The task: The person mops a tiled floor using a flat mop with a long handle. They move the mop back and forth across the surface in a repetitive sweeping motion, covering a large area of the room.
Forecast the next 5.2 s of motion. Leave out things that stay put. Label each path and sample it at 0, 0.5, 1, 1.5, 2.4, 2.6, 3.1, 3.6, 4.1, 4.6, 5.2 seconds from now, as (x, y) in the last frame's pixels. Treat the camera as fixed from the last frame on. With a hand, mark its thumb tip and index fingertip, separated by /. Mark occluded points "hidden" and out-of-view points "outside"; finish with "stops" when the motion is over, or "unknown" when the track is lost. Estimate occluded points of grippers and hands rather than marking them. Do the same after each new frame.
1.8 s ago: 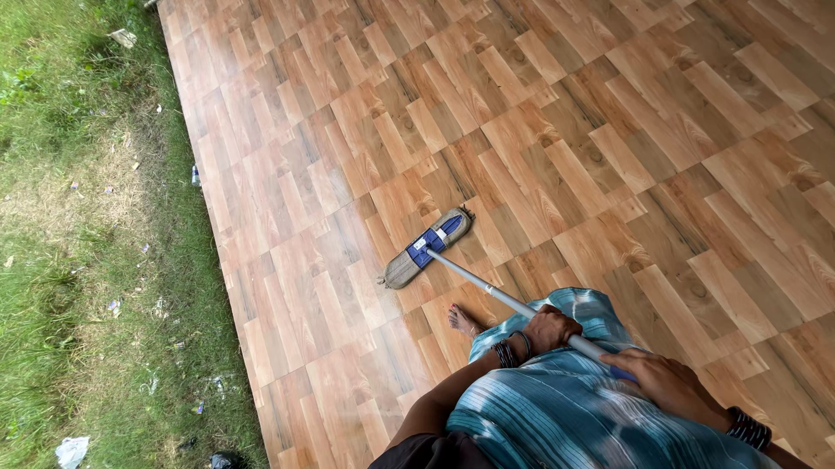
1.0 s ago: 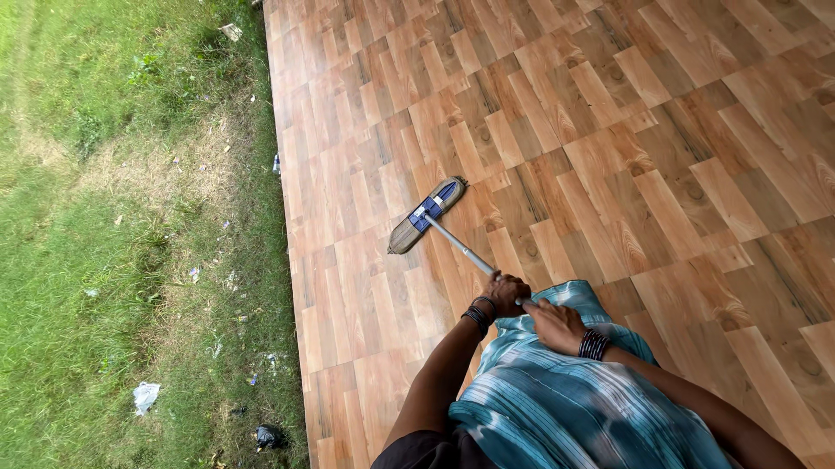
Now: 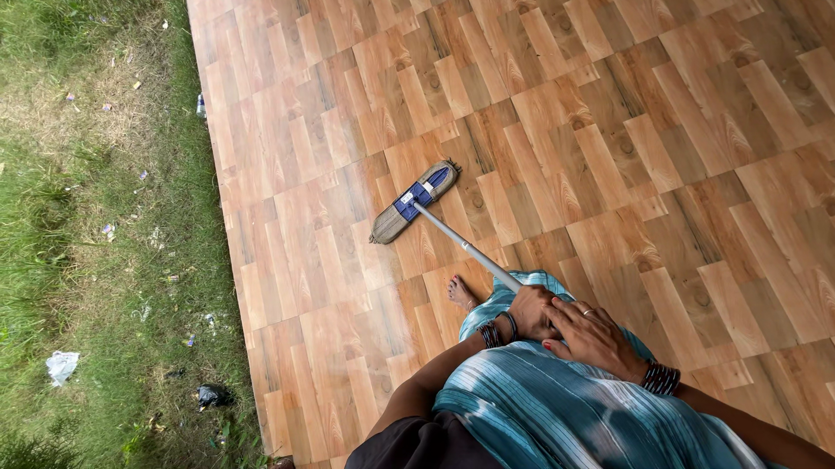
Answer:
flat mop with long grey handle and blue head: (415, 203) (397, 178) (383, 184) (394, 219) (379, 185) (378, 201) (437, 306) (454, 343) (418, 284) (391, 220) (462, 265)
left hand: (559, 328)/(549, 315) (508, 290)/(507, 277) (521, 296)/(524, 282) (559, 331)/(565, 319) (509, 304)/(508, 295) (523, 316)/(523, 308) (687, 443)/(681, 429) outside (626, 374)/(618, 367) (596, 301)/(591, 292) (720, 311)/(720, 298)
right hand: (548, 343)/(549, 303) (498, 307)/(498, 275) (523, 309)/(515, 280) (564, 353)/(553, 323) (512, 311)/(501, 294) (525, 333)/(515, 312) outside/(695, 456) outside (639, 408)/(622, 379) (604, 319)/(592, 295) (679, 302)/(660, 277)

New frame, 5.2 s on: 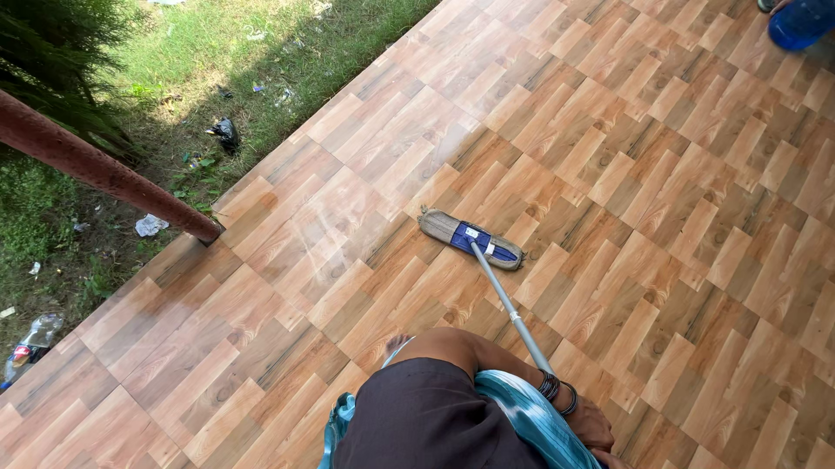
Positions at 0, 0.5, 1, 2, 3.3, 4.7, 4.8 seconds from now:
flat mop with long grey handle and blue head: (472, 241) (487, 214) (481, 190) (437, 210) (438, 249) (450, 274) (446, 289)
left hand: (575, 439)/(581, 435) (571, 389)/(576, 379) (516, 364)/(524, 348) (477, 426)/(486, 419) outside outside outside
right hand: (562, 408)/(567, 386) (580, 391)/(574, 370) (501, 356)/(509, 334) (474, 434)/(486, 413) outside outside outside

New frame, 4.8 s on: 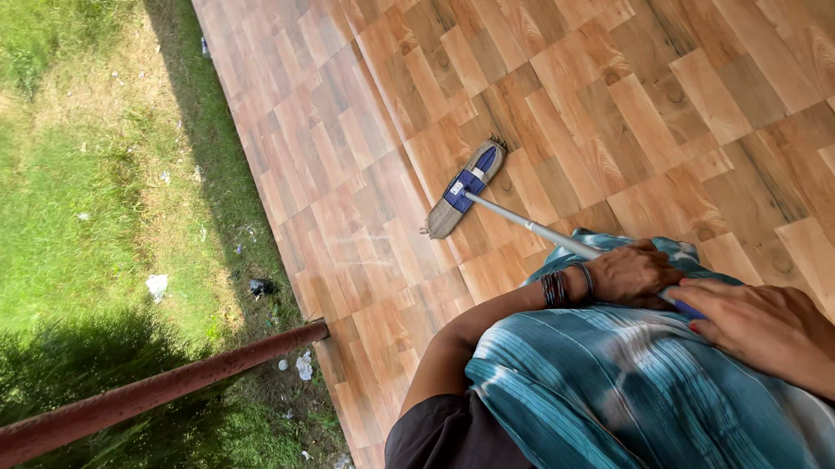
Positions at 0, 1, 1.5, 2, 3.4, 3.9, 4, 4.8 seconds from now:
flat mop with long grey handle and blue head: (466, 191) (415, 155) (498, 198) (485, 188) (520, 212) (457, 186) (454, 187) (536, 203)
left hand: (661, 303)/(676, 278) (551, 270)/(554, 260) (717, 357)/(738, 330) (670, 308)/(685, 286) (770, 329)/(781, 307) (607, 262)/(607, 254) (599, 264)/(595, 253) (775, 318)/(786, 295)
right hand: (688, 323)/(664, 285) (560, 287)/(558, 271) (764, 388)/(743, 344) (698, 327)/(678, 297) (805, 349)/(781, 311) (625, 279)/(616, 264) (610, 282)/(602, 265) (809, 335)/(787, 301)

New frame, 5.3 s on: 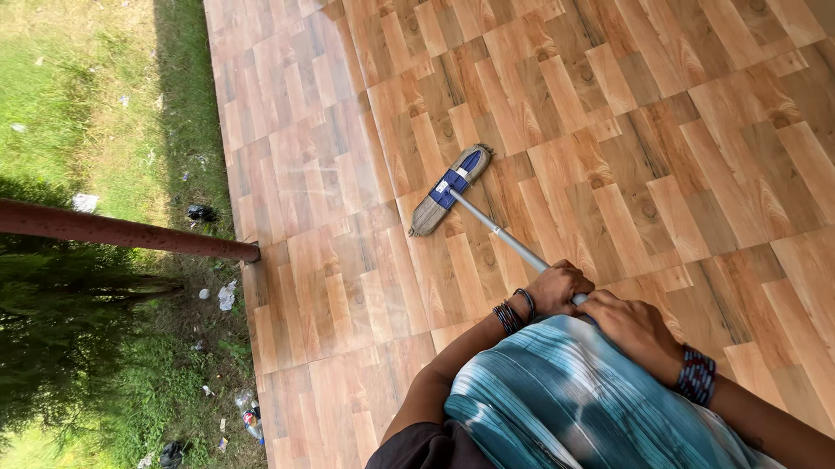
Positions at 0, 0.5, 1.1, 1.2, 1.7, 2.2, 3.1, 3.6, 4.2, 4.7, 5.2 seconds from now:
flat mop with long grey handle and blue head: (450, 190) (425, 187) (477, 233) (474, 229) (446, 181) (467, 199) (472, 159) (477, 147) (545, 133) (514, 87) (486, 46)
left hand: (584, 313)/(586, 298) (564, 315)/(563, 304) (677, 402)/(687, 386) (671, 395)/(676, 378) (582, 306)/(581, 292) (629, 319)/(641, 316) (564, 294)/(570, 261) (603, 284)/(617, 264) (641, 312)/(672, 319) (590, 240)/(609, 221) (553, 209)/(570, 183)
right hand: (592, 320)/(583, 309) (565, 333)/(557, 311) (701, 420)/(687, 388) (697, 415)/(681, 382) (589, 331)/(579, 302) (699, 389)/(673, 360) (590, 328)/(584, 301) (639, 341)/(633, 315) (681, 378)/(682, 360) (605, 280)/(606, 254) (560, 215)/(567, 192)

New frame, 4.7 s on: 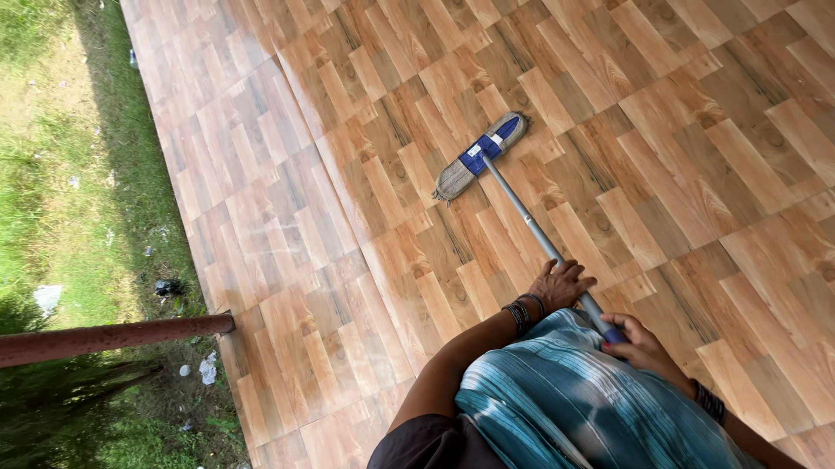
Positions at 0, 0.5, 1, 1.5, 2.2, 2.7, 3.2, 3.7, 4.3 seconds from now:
flat mop with long grey handle and blue head: (481, 155) (449, 119) (480, 142) (474, 111) (456, 69) (473, 103) (468, 90) (459, 56) (462, 80)
left hand: (580, 300)/(595, 280) (537, 270)/(549, 242) (603, 304)/(616, 306) (589, 253)/(601, 252) (565, 218)/(569, 206) (605, 262)/(607, 252) (587, 242)/(592, 235) (543, 182)/(543, 171) (601, 224)/(599, 216)
right hand: (604, 345)/(599, 315) (546, 278)/(549, 252) (630, 332)/(623, 315) (600, 281)/(596, 258) (578, 217)/(574, 203) (619, 270)/(618, 251) (596, 254)/(589, 246) (539, 190)/(534, 181) (621, 238)/(613, 233)

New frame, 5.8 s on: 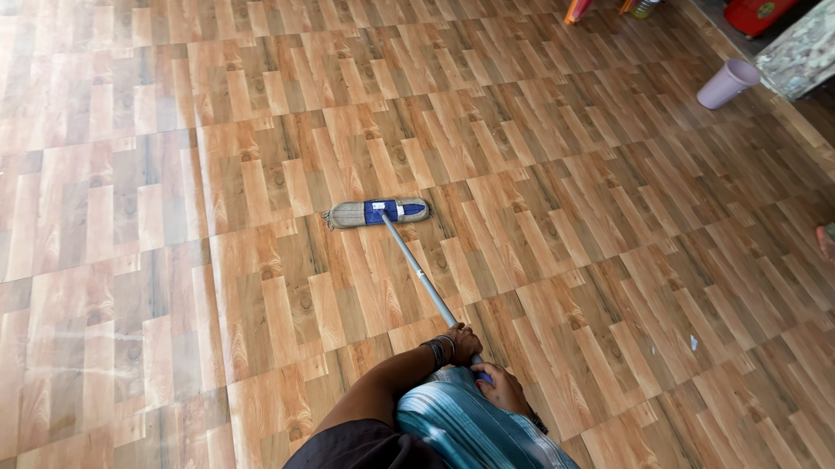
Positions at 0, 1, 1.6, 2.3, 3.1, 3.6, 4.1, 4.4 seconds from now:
flat mop with long grey handle and blue head: (381, 214) (347, 240) (292, 192) (296, 200) (271, 142) (283, 165) (287, 183) (285, 164)
left hand: (472, 366)/(472, 359) (465, 415)/(473, 412) (389, 337)/(390, 332) (393, 363)/(408, 358) (365, 267)/(365, 260) (382, 304)/(382, 297) (384, 320)/(386, 317) (376, 294)/(380, 290)
right hand: (477, 381)/(474, 366) (477, 439)/(473, 425) (394, 349)/(389, 337) (400, 374)/(401, 369) (363, 274)/(359, 267) (388, 315)/(384, 306) (394, 336)/(390, 328) (389, 310)/(382, 302)

